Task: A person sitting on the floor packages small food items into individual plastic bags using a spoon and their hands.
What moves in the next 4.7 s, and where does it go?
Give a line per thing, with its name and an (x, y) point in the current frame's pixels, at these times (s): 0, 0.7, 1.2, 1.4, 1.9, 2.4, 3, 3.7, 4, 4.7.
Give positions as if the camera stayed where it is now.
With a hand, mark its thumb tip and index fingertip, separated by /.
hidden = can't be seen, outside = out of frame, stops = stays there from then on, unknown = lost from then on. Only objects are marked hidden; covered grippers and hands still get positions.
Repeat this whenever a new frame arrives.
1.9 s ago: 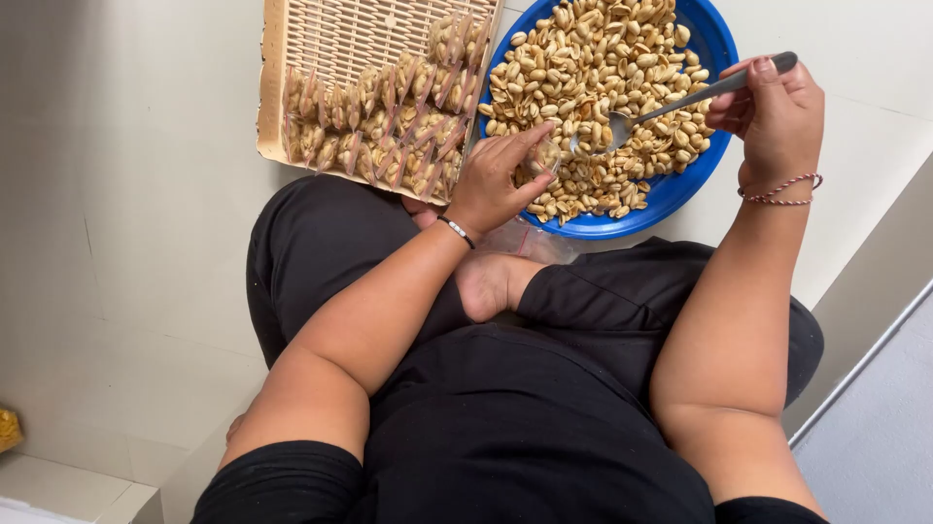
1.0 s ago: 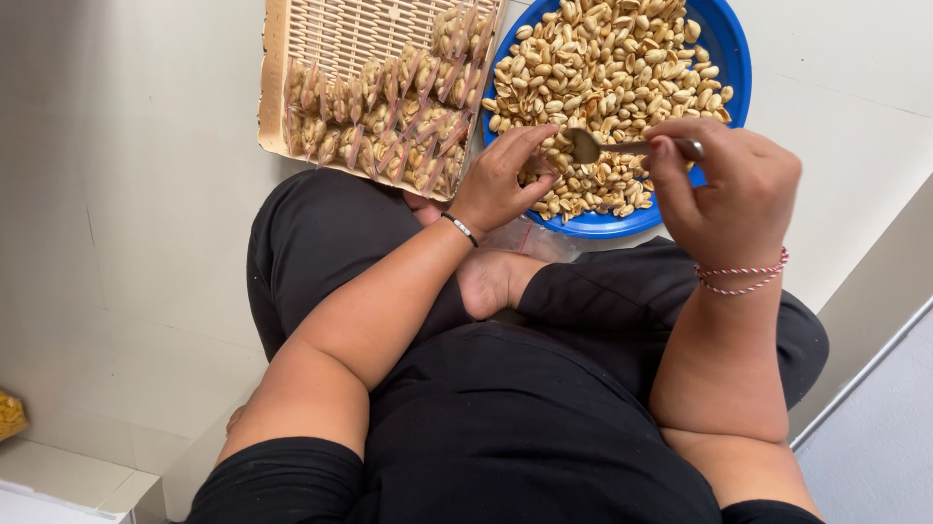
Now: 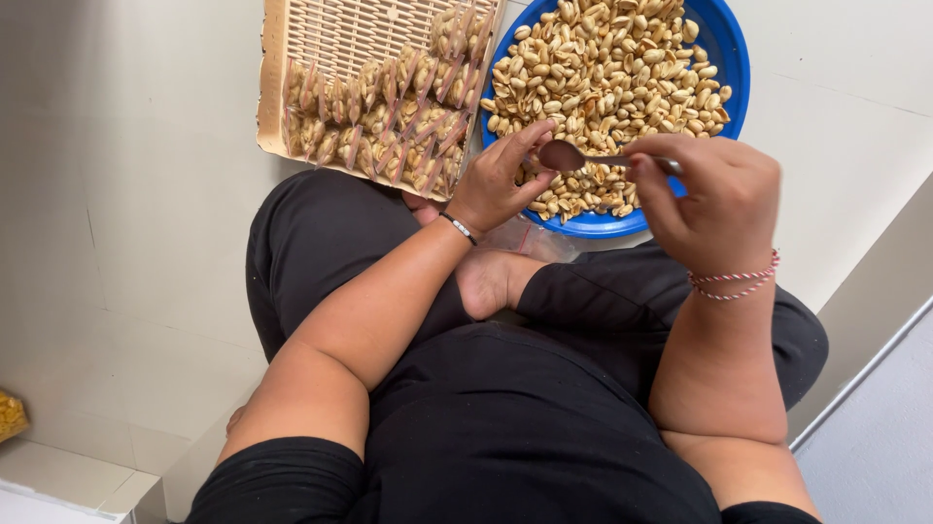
metal spoon: (608, 160) (696, 115) (673, 130) (684, 124) stops
small clear zip bag for peanuts: (536, 160) (545, 176) (539, 175) (551, 176) (551, 166) (552, 171) (550, 179) (550, 174) (552, 171) (555, 168)
left hand: (547, 176)/(550, 121) (536, 185)/(556, 167) (551, 182)/(543, 152) (566, 169)/(547, 149) (545, 157)/(546, 138) (549, 159)/(548, 145) (540, 164)/(544, 151) (552, 157)/(548, 147) (548, 153)/(545, 142) (550, 158)/(549, 135)
right hand: (634, 156)/(629, 151) (775, 94)/(757, 94) (725, 116)/(729, 108) (569, 174)/(571, 157) (554, 165)/(563, 149) (560, 162)/(564, 155) (564, 161)/(564, 160) (562, 156)/(562, 153) (566, 158)/(569, 158) (577, 154)/(578, 147)

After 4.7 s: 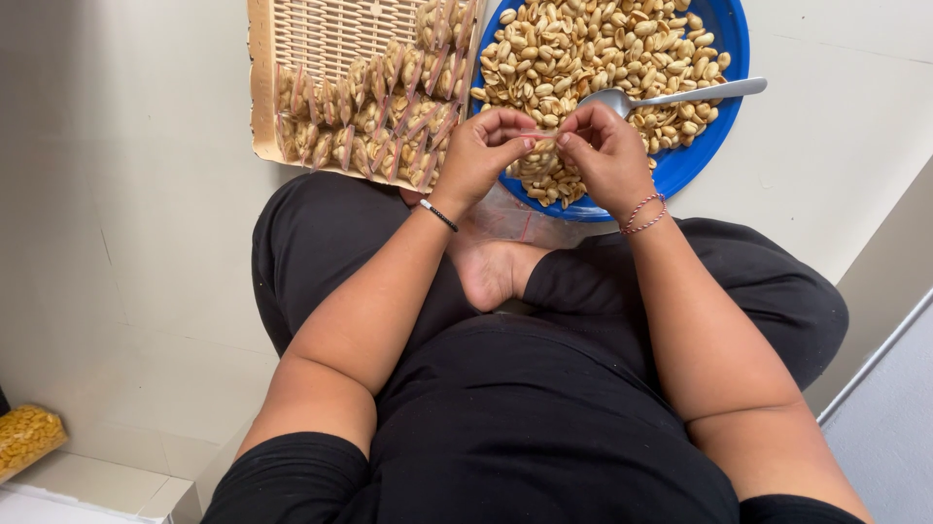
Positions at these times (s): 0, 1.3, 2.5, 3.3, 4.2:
small clear zip bag for peanuts: (541, 154) (543, 153) (541, 150) (539, 147) (545, 118)

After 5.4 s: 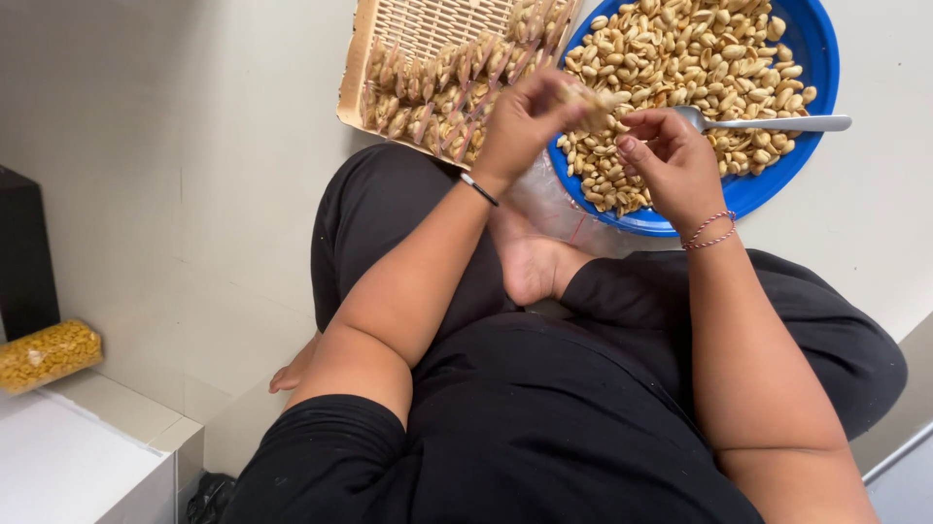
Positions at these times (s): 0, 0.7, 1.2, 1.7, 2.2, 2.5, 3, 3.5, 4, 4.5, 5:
small clear zip bag for peanuts: (586, 108) hidden hidden hidden outside outside outside outside outside (499, 5) (499, 5)
small clear zip bag for peanuts: hidden hidden hidden (576, 184) (597, 128) (614, 111) (621, 136) (582, 203) (582, 193) (623, 113) (605, 138)
left hand: (578, 110)/(577, 87) (507, 10)/(496, 21) (525, 26)/(499, 27) (566, 200)/(573, 167) (570, 126)/(572, 122) (610, 141)/(603, 125) (576, 89)/(580, 95) (481, 7)/outside (496, 11)/(478, 14) (565, 111)/(554, 118) (594, 139)/(598, 142)
right hand: (626, 145)/(629, 125) (615, 155)/(613, 142) (574, 215)/(589, 209) (591, 214)/(596, 189) (631, 128)/(618, 131) (639, 123)/(642, 122) (628, 157)/(635, 161) (598, 217)/(603, 213) (599, 206)/(606, 202) (622, 137)/(629, 142) (606, 159)/(616, 159)

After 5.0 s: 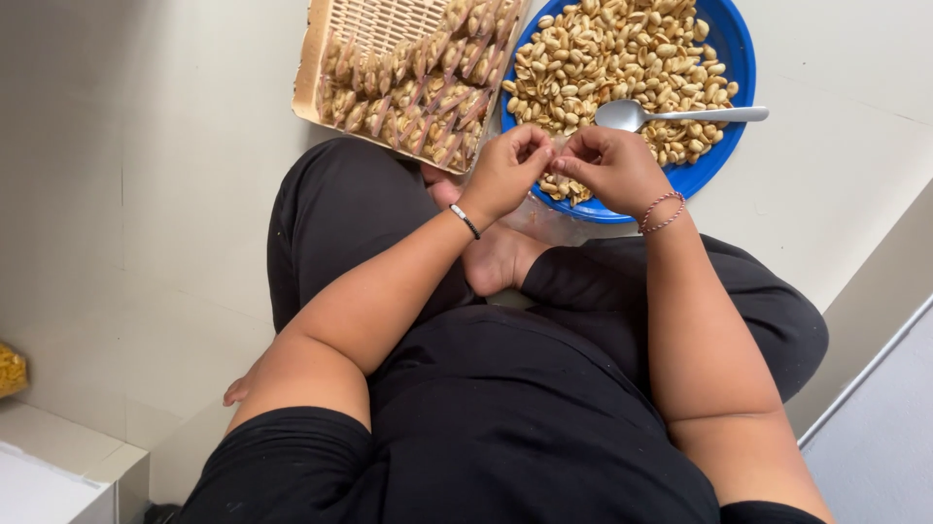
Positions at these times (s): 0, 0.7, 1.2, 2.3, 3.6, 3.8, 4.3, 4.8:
metal spoon: (681, 115) (681, 115) (681, 115) (681, 115) (815, 61) (793, 68) (707, 102) (803, 101)
left hand: (547, 150)/(551, 153) (556, 152)/(558, 159) (545, 157)/(545, 167) (558, 157)/(556, 113) (556, 161)/(565, 112) stops
right hand: (559, 169)/(569, 169) (566, 161)/(564, 161) (566, 148)/(575, 154) (564, 157)/(556, 146) (886, 61)/(845, 63) (851, 54)/(811, 62) (753, 80)/(722, 94) (863, 62)/(821, 84)

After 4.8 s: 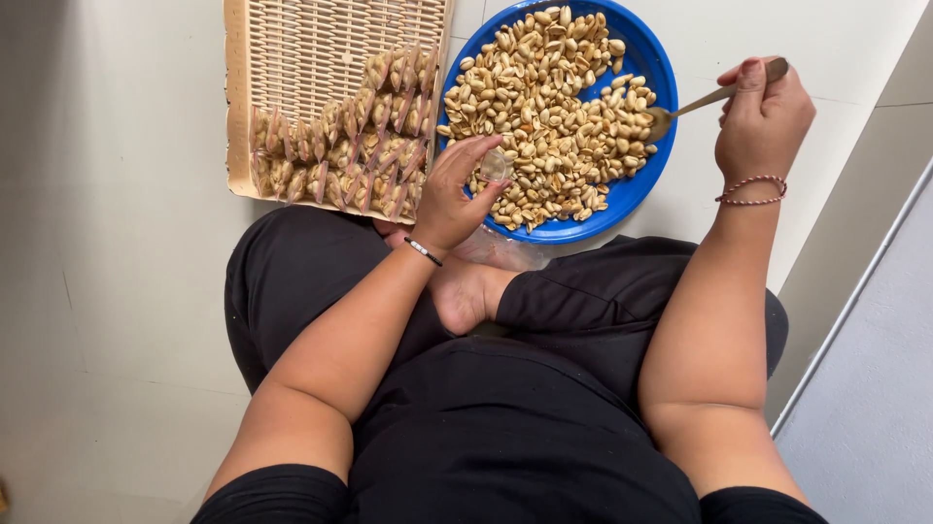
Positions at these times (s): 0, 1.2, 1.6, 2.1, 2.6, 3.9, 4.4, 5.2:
metal spoon: (710, 98) (654, 99) (623, 106) (637, 100) (615, 105) (599, 132) (617, 128) (601, 143)
small clear zip bag for peanuts: (494, 164) (493, 167) (499, 166) (486, 164) (487, 153) (508, 159) (513, 160) (516, 163)
left hand: (504, 184)/(500, 139) (496, 184)/(498, 144) (505, 190)/(495, 136) (495, 184)/(490, 138) (498, 169)/(489, 129) (522, 174)/(510, 131) (523, 175)/(513, 118) (533, 178)/(514, 138)
right hand: (755, 56)/(725, 79) (705, 72)/(676, 87) (668, 69)/(641, 89) (707, 57)/(667, 76) (675, 65)/(640, 83) (634, 96)/(614, 119) (662, 91)/(638, 112) (638, 112)/(618, 133)

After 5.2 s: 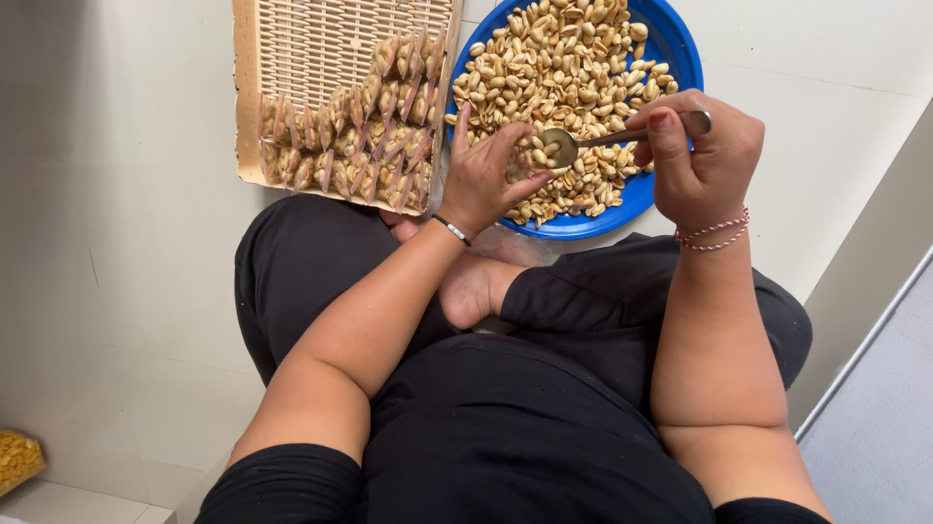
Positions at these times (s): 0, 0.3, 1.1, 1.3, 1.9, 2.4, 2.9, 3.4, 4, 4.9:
metal spoon: (618, 137) (594, 142) (619, 143) (617, 153) (652, 129) (663, 80) (667, 88) (672, 84) (600, 108) (624, 144)
small clear zip bag for peanuts: (531, 156) (531, 160) (531, 156) (533, 156) (527, 158) (524, 166) (522, 166) (510, 151) (512, 149) (525, 155)
left hand: (549, 171)/(529, 129) (550, 171)/(532, 126) (551, 169)/(536, 123) (551, 173)/(539, 122) (544, 170)/(532, 127) (553, 190)/(535, 138) (549, 190)/(530, 140) (531, 164)/(519, 121) (516, 164)/(513, 117) (545, 173)/(535, 127)
right hand: (658, 104)/(636, 126) (617, 115)/(611, 129) (643, 125)/(638, 129) (643, 138)/(637, 145) (710, 101)/(683, 111) (717, 47)/(683, 65) (734, 47)/(692, 66) (762, 39)/(709, 57) (644, 71)/(620, 88) (663, 122)/(644, 133)

